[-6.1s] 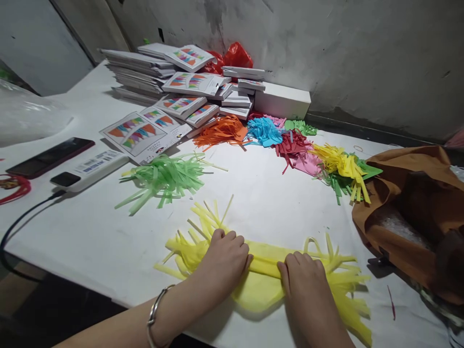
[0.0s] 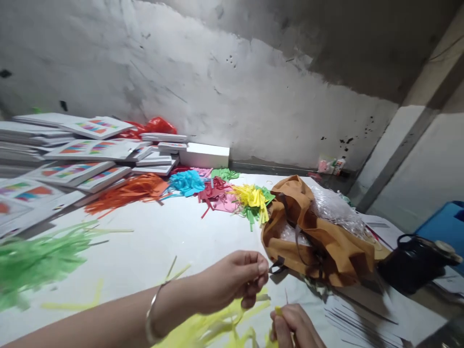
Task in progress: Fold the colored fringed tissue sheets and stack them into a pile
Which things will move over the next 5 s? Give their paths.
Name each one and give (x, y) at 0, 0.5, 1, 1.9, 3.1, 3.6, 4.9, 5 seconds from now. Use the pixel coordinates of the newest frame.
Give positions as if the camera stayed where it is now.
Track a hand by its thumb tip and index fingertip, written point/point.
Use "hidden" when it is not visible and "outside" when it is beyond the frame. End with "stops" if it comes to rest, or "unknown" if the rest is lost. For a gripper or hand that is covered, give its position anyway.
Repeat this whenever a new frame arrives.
yellow fringed tissue sheet: (210, 327) (210, 327) (210, 327) (210, 327) outside outside (153, 339) (149, 344)
left hand: (275, 267)/(263, 277) (178, 337)/outside outside outside outside (128, 338)/(136, 308) outside outside

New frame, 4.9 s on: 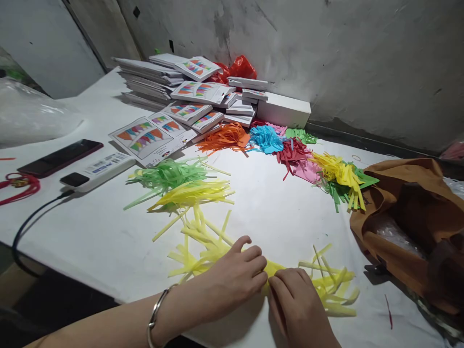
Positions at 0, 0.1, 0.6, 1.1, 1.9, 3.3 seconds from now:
yellow fringed tissue sheet: (270, 271) (267, 272) (261, 274) (255, 284) (260, 284) (267, 285)
left hand: (262, 283)/(256, 281) (254, 281)/(248, 290) (250, 257)/(241, 268) (251, 276)/(245, 287) (245, 278)/(247, 287) (260, 280)/(253, 288)
right hand: (272, 284)/(266, 287) (275, 289)/(267, 293) (283, 270)/(280, 278) (267, 285)/(260, 291) (278, 295)/(266, 292) (272, 288)/(263, 289)

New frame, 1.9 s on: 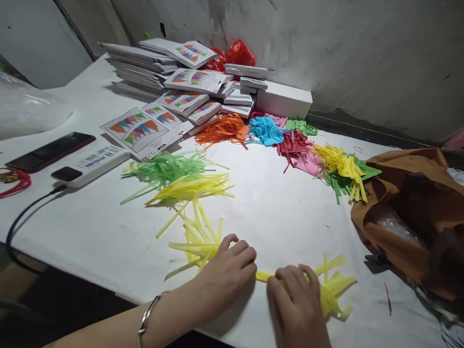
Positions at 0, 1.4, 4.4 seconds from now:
yellow fringed tissue sheet: (262, 276) (268, 271) (328, 307)
left hand: (246, 270)/(249, 278) (262, 271)/(255, 279) (366, 334)/(337, 320)

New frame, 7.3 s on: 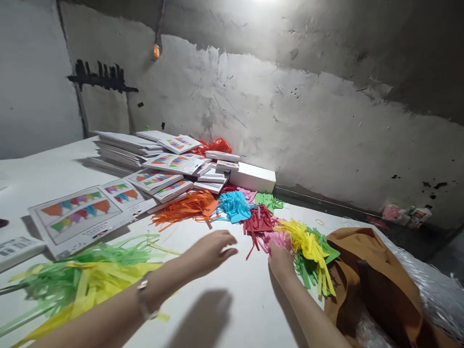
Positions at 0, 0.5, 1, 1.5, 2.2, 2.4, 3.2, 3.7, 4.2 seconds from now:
pink fringed tissue sheet: (276, 241) (284, 248) (280, 243) (282, 245) (288, 244) (290, 244) (284, 251) (282, 243) (281, 245)
left hand: (237, 250)/(238, 249) (282, 260)/(279, 258) (277, 252)/(275, 253) (278, 260)/(280, 262) (289, 261)/(287, 257) (290, 257)/(287, 253) (278, 252)/(276, 251) (278, 252)/(276, 251) (281, 258)/(278, 256)
right hand: (265, 248)/(269, 242) (286, 252)/(290, 251) (276, 257)/(280, 256) (282, 252)/(286, 253) (298, 248)/(301, 248) (301, 247)/(303, 245) (299, 252)/(305, 245) (281, 263)/(272, 253) (282, 248)/(287, 247)

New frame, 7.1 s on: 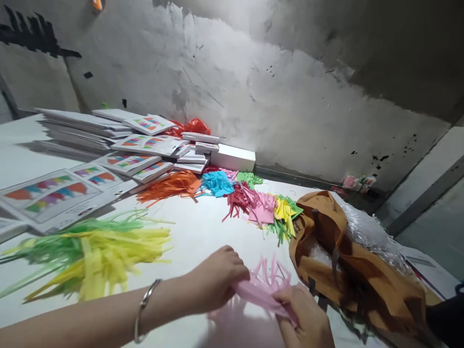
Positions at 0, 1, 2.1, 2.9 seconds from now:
pink fringed tissue sheet: (260, 295) outside outside outside
left hand: (233, 293)/(248, 294) (120, 305)/(149, 282) outside outside
right hand: (280, 308)/(268, 302) outside outside outside

